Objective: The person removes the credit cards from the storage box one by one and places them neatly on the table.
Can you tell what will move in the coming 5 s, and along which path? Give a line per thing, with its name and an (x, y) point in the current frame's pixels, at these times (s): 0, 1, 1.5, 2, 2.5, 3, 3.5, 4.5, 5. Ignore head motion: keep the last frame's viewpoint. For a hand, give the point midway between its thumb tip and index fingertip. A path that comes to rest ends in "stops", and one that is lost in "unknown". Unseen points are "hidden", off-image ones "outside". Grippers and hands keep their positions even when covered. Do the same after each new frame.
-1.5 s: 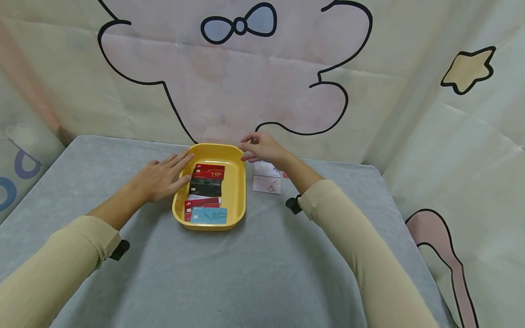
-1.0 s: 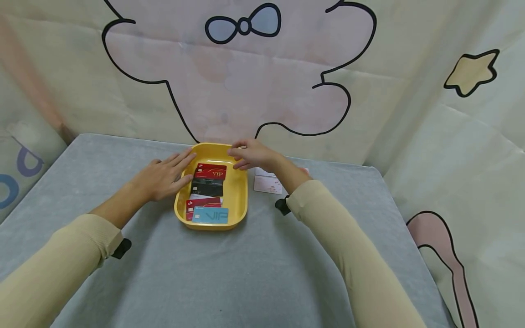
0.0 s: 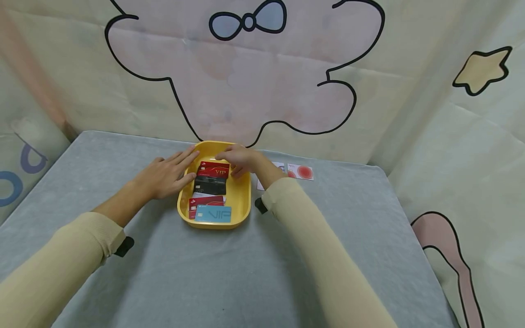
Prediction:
red VIP card with gold lettering: (213, 170) (212, 170) (211, 170) (210, 169) (210, 165) (214, 166) (229, 164) (274, 171) (291, 179)
right hand: (222, 157) (222, 155) (222, 155) (218, 160) (218, 158) (222, 158) (237, 156) (287, 166) (302, 175)

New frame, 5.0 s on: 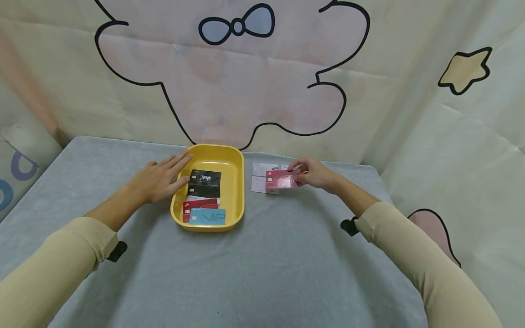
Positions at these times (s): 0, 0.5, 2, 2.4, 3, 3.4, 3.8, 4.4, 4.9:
red VIP card with gold lettering: (281, 179) (294, 183) (296, 187) stops
right hand: (295, 176) (306, 179) (306, 185) (297, 171) (258, 158) (237, 160) (229, 158) (221, 158) (215, 159)

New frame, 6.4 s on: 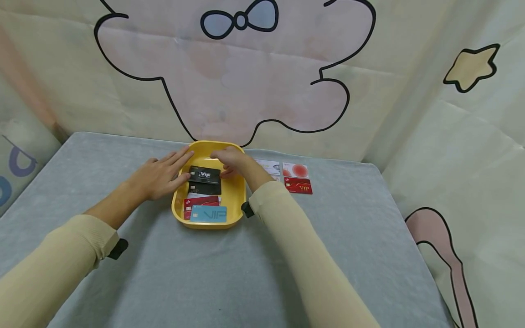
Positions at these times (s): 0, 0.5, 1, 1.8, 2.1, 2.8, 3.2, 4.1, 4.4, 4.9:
black Vip card with white lettering: (205, 174) (205, 173) (204, 171) (201, 171) (217, 169) (241, 172) (253, 178) (268, 194) stops
right hand: (218, 155) (218, 154) (216, 162) (210, 161) (224, 159) (250, 162) (264, 167) (280, 186) (281, 189) (278, 193)

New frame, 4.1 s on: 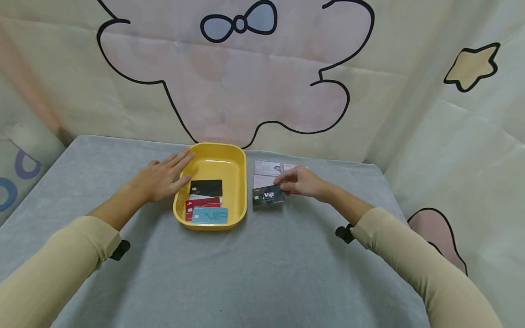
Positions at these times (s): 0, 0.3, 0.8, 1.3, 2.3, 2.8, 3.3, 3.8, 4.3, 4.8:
right hand: (281, 187) (281, 190) (279, 194) (280, 196) (243, 162) (223, 166) (215, 171) (211, 174) stops

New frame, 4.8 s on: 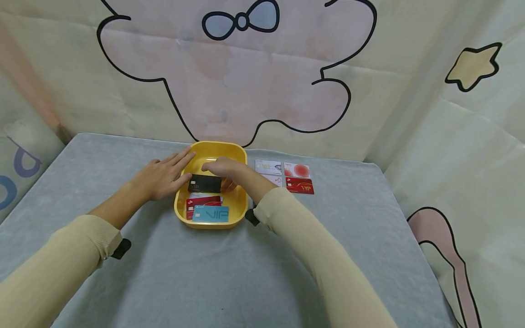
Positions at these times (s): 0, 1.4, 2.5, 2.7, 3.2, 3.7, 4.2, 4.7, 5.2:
plain black card: (205, 184) (197, 182) (216, 174) (224, 171) (250, 168) (272, 178) (296, 194) (304, 200) (304, 201)
right hand: (210, 169) (203, 179) (225, 170) (233, 166) (257, 164) (279, 171) (301, 186) (310, 192) (310, 194)

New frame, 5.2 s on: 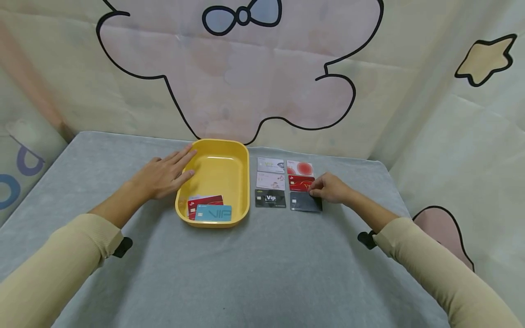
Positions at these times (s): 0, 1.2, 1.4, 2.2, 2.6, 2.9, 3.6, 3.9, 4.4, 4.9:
right hand: (313, 193) (298, 178) (280, 169) (230, 172) (221, 185) (219, 188) (213, 194) (212, 196) (210, 195) (210, 192)

